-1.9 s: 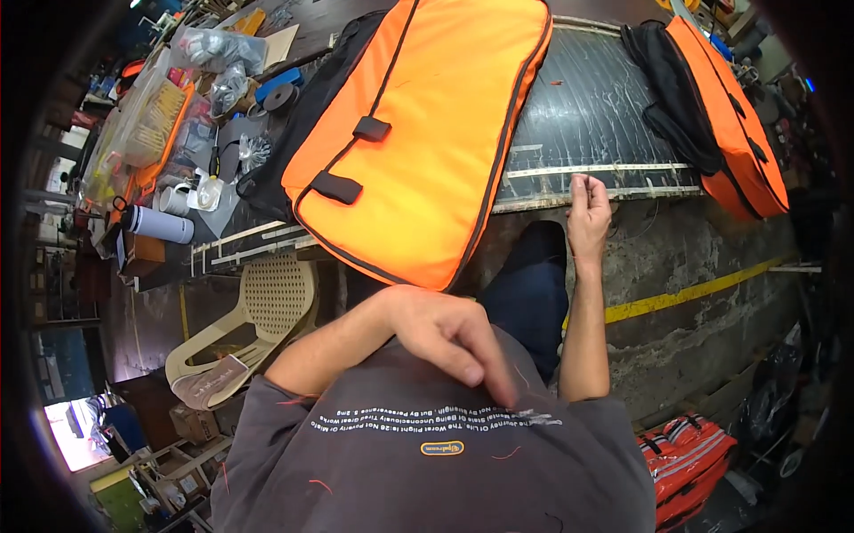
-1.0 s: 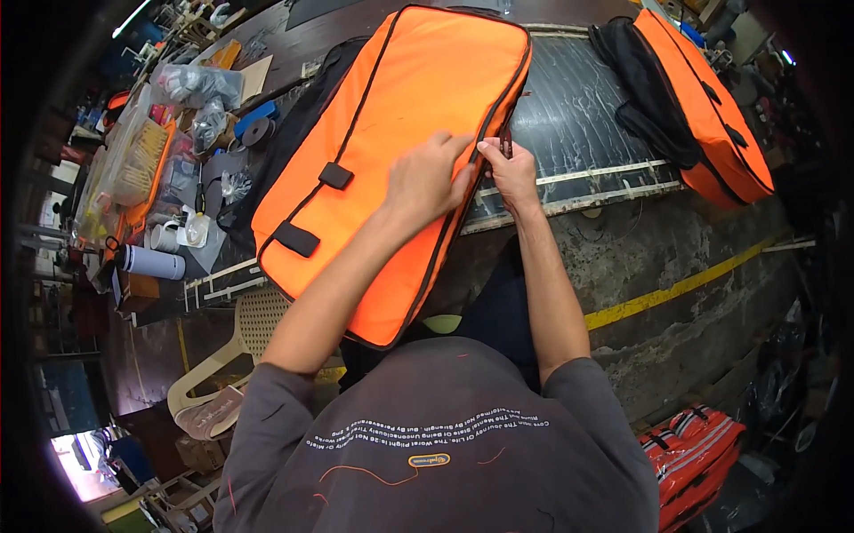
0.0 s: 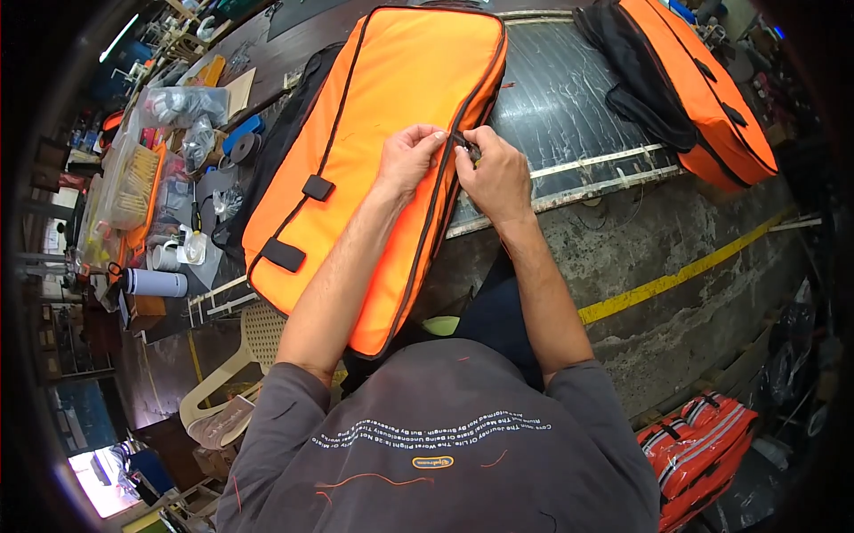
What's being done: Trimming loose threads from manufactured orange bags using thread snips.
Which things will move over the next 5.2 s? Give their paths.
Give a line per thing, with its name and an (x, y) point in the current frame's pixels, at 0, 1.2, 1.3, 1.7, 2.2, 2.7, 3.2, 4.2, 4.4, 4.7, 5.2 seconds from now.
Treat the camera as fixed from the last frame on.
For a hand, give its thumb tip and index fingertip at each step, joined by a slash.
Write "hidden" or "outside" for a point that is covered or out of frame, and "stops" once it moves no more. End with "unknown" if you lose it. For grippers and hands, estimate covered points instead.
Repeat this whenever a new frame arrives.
large orange bag with black mesh: (374, 173) (371, 172) (372, 171) (372, 171) (373, 173) (373, 173) (373, 173) (377, 169) (377, 159) (371, 127) (380, 122)
small black thread snips: (467, 147) (470, 147) (469, 146) (459, 136) (532, 163) (543, 233) (536, 257) (563, 155) (568, 133) (574, 99) (559, 169)
left hand: (442, 130)/(446, 134) (441, 116)/(443, 125) (440, 115)/(443, 123) (446, 116)/(446, 124) (401, 160)/(396, 171) (349, 133)/(346, 132) (369, 121)/(367, 120) (302, 287)/(282, 272) (275, 271)/(254, 249) (223, 235)/(214, 216) (217, 211)/(211, 193)
right hand: (458, 146)/(469, 136) (463, 147)/(474, 137) (461, 146)/(472, 137) (454, 143)/(464, 140) (522, 158)/(531, 153) (536, 228)/(543, 223) (526, 250)/(533, 245) (502, 56)/(511, 66) (529, 65)/(534, 63) (561, 98)/(562, 83) (547, 160)/(552, 147)

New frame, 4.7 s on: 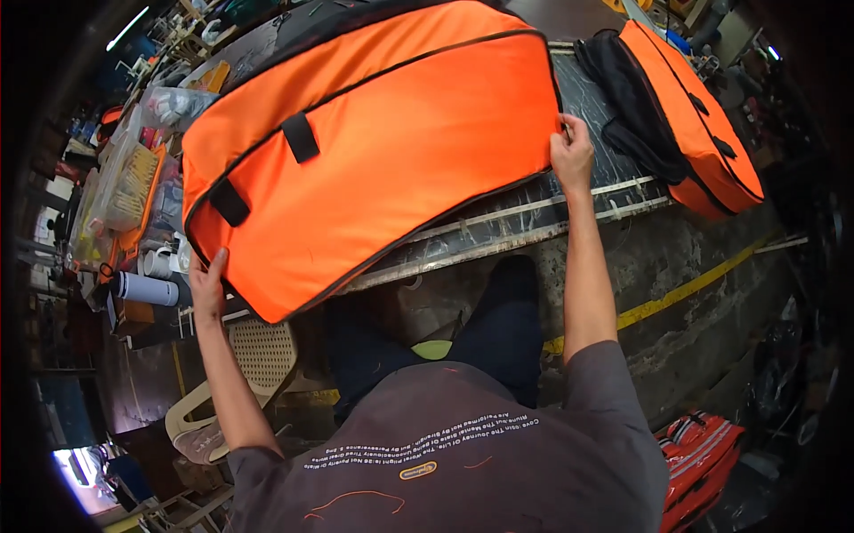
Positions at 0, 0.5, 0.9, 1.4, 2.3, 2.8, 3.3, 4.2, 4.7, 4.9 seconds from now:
large orange bag with black mesh: (374, 153) (382, 149) (376, 150) (360, 145) (384, 148) (386, 149) (386, 171) (371, 222) (387, 201) (394, 200)
small black thread snips: (567, 132) (551, 199) (615, 238) (607, 224) (591, 195) (589, 208) (502, 277) (450, 162) (506, 265) (474, 295)
left hand: (220, 251)/(211, 231) (215, 226)/(209, 207) (213, 228)/(209, 208) (228, 212)/(213, 187) (393, 273)/(394, 257) (332, 107)/(315, 104) (346, 111)/(337, 82) (356, 211)/(358, 184) (275, 165)/(254, 109) (284, 164)/(263, 141)
right hand: (555, 131)/(557, 116) (539, 191)/(545, 178) (604, 229)/(611, 234) (562, 130)/(571, 142) (577, 175)/(580, 194) (574, 186)/(577, 194) (473, 257)/(496, 278) (418, 153)/(422, 133) (477, 252)/(482, 279) (451, 282)/(448, 288)

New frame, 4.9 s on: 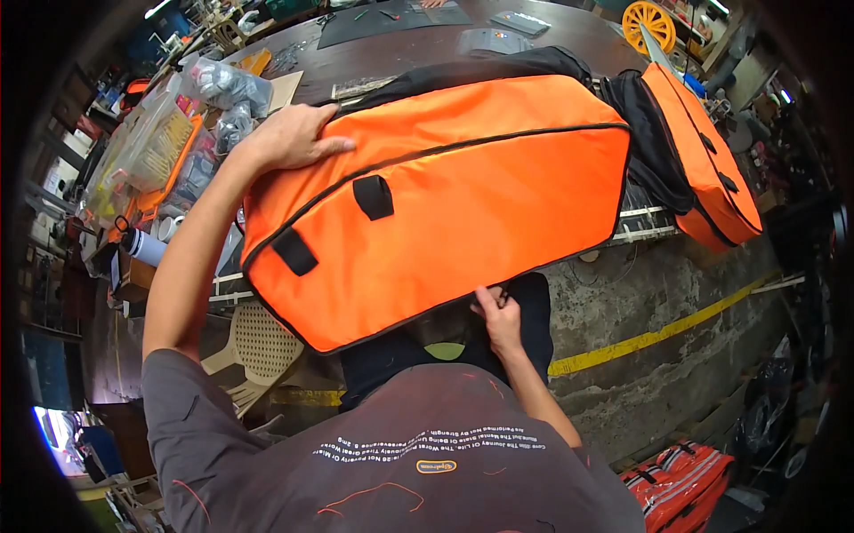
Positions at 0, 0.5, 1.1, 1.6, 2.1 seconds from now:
large orange bag with black mesh: (440, 200) (465, 166) (334, 184) (348, 176) (417, 154)
small black thread snips: (500, 300) (651, 126) (580, 152) (533, 171) (610, 202)
left hand: (351, 142)/(330, 119) (287, 107)/(295, 131) (272, 145)/(290, 164) (263, 191)/(243, 193) (404, 169)/(404, 153)
right hand: (481, 285)/(476, 291) (610, 104)/(605, 111) (531, 109)/(549, 117) (519, 154)/(502, 174) (602, 161)/(582, 189)

